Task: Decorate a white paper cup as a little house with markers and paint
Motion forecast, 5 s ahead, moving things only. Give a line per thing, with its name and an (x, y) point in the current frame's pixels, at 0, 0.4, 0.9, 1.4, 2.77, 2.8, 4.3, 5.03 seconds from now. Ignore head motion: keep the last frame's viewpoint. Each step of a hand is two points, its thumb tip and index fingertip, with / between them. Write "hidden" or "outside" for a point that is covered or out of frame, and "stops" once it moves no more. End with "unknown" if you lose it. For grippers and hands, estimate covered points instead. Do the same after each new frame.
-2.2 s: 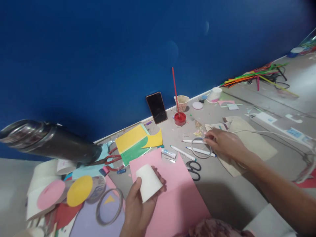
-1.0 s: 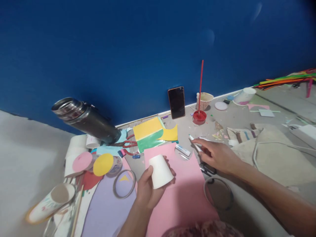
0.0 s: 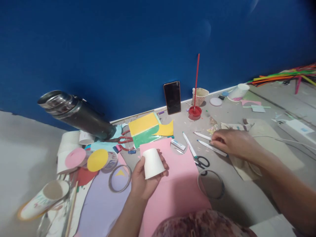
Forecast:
white paper cup: (153, 163) (154, 163) (156, 162) (155, 164) (158, 166) (158, 166) (159, 168) (160, 169)
white marker with pink end: (203, 136) (203, 136) (192, 152) (188, 160) (187, 174) (187, 175) (190, 176) (187, 182)
left hand: (146, 155)/(158, 151) (146, 155)/(158, 151) (146, 157)/(158, 151) (146, 155)/(160, 151) (151, 158)/(160, 154) (151, 158)/(160, 154) (152, 160)/(161, 155) (154, 160)/(162, 155)
right hand: (215, 138)/(215, 141) (211, 138)/(214, 139) (194, 157)/(186, 150) (183, 165)/(180, 161) (178, 181)/(174, 181) (178, 181)/(174, 182) (181, 181)/(178, 185) (179, 189)/(174, 196)

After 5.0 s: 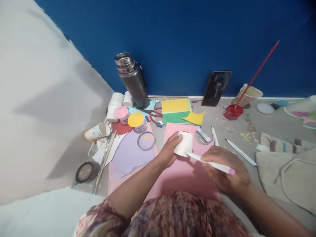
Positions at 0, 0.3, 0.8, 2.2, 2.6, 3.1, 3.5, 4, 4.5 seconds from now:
white marker with pink end: (211, 163) (211, 162) (209, 169) (211, 164) (211, 166) (215, 166) (212, 166) (214, 167) (217, 169)
right hand: (205, 161)/(200, 164) (207, 160)/(200, 163) (204, 167)/(199, 168) (206, 164)/(200, 163) (203, 165)/(201, 164) (212, 166)/(204, 164) (207, 167)/(203, 164) (210, 169)/(203, 165) (213, 168)/(207, 168)

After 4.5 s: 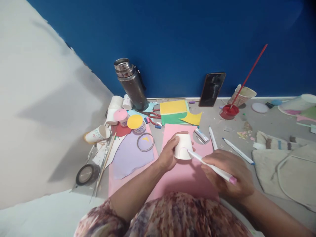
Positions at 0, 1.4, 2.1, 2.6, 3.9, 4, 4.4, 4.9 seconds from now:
right hand: (209, 165)/(203, 165) (206, 163)/(201, 166) (204, 168)/(198, 171) (206, 165)/(200, 167) (207, 162)/(202, 165) (208, 163)/(204, 166) (208, 161)/(204, 166) (208, 158)/(205, 164)

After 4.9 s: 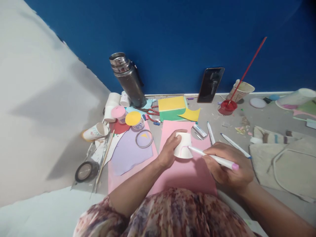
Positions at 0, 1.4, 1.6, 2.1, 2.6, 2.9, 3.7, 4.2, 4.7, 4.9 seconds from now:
white marker with pink end: (213, 157) (213, 158) (214, 158) (211, 160) (213, 159) (212, 160) (211, 162) (209, 164) (216, 159) (215, 162)
right hand: (205, 152)/(202, 158) (206, 153)/(202, 159) (205, 153)/(202, 159) (205, 156)/(200, 161) (205, 154)/(202, 160) (205, 156)/(201, 162) (204, 157)/(198, 162) (203, 160)/(200, 166) (209, 153)/(206, 159) (207, 157)/(204, 164)

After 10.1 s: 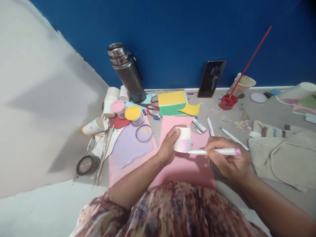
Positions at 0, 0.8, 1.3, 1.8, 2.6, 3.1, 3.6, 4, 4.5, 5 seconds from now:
white paper cup: (183, 140) (175, 132) (171, 130) (174, 130) (172, 127) (174, 131) (178, 133) (176, 135) (177, 136) (177, 137)
white marker with pink end: (215, 152) (195, 133) (190, 136) (190, 136) (188, 135) (199, 125) (208, 119) (214, 133) (204, 140) (204, 139)
left hand: (180, 128)/(185, 128) (167, 120)/(179, 125) (165, 119)/(173, 122) (165, 119)/(181, 126) (165, 119)/(180, 124) (169, 120)/(174, 122) (170, 120)/(184, 128) (171, 122)/(183, 128) (176, 125)/(181, 128) (177, 125)/(183, 128)
right hand: (209, 148)/(206, 155) (192, 138)/(189, 132) (199, 134)/(198, 138) (216, 132)/(213, 134) (188, 143)/(189, 135) (204, 136)/(192, 128) (199, 130)/(203, 116) (209, 134)/(202, 129) (195, 137)/(191, 137) (196, 135)/(191, 138)

